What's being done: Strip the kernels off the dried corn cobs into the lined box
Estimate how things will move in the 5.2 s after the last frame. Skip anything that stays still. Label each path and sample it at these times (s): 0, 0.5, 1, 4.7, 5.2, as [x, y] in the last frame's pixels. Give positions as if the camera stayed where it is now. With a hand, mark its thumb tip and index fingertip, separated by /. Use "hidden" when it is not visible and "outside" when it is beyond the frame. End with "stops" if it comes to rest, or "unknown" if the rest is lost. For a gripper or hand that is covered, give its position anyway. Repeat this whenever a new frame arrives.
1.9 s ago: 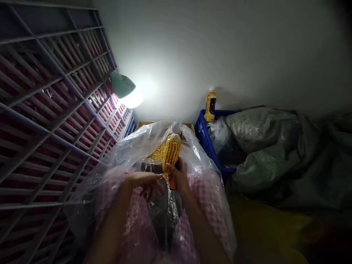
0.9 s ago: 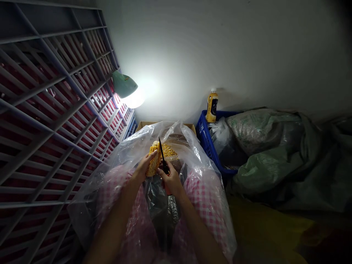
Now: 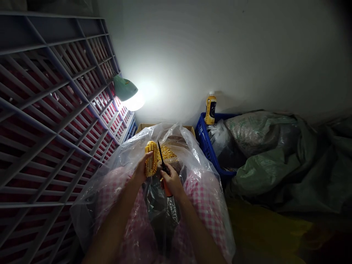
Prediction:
dried yellow corn cob: [151, 158] [138, 153] [129, 149] stops
orange-handled screwdriver: [164, 168] [176, 169] [184, 165] hidden hidden
left hand: [153, 153]/[158, 156] [139, 145]/[145, 148] [130, 141]/[134, 142] [133, 138]/[133, 140] [134, 138]/[134, 141]
right hand: [160, 170]/[159, 166] [173, 171]/[170, 167] [180, 164]/[177, 159] [156, 161]/[157, 159] unknown

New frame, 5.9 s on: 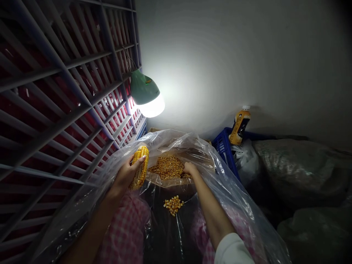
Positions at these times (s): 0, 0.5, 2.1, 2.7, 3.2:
right hand: [180, 170]/[182, 167] [168, 173]/[169, 171] [169, 168]/[171, 165] unknown

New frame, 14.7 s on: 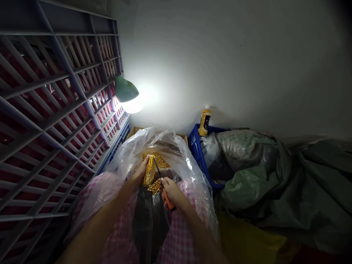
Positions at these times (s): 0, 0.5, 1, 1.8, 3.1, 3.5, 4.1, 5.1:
dried yellow corn cob: [150, 169] [151, 171] [148, 169] [128, 161] [150, 165] stops
orange-handled screwdriver: [163, 185] [165, 182] [178, 179] [191, 185] [161, 214] [162, 215] [158, 208] [160, 205]
left hand: [150, 156]/[157, 166] [151, 156]/[157, 167] [151, 155]/[157, 166] [130, 144]/[139, 153] [147, 151]/[156, 155] [149, 151]/[156, 158] [143, 151]/[153, 156] [141, 153]/[151, 157]
right hand: [164, 179]/[159, 185] [163, 181]/[160, 186] [178, 172]/[172, 176] [190, 179]/[185, 184] [160, 220]/[158, 214] [161, 218]/[157, 223] [158, 211]/[155, 216] [157, 208]/[154, 215]

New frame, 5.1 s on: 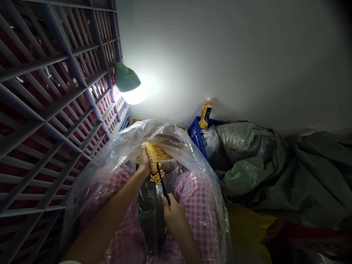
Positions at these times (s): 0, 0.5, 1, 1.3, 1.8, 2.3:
orange-handled screwdriver: [166, 194] [172, 194] [158, 192] [170, 193] [172, 193] [168, 195]
left hand: [144, 145]/[153, 149] [151, 144]/[157, 151] [141, 148]/[153, 149] [142, 145]/[153, 147] [148, 143]/[155, 148] [146, 141]/[154, 147]
right hand: [163, 197]/[160, 203] [170, 196]/[170, 203] [156, 194]/[152, 198] [167, 194]/[166, 203] [169, 194]/[168, 204] [166, 197]/[166, 207]

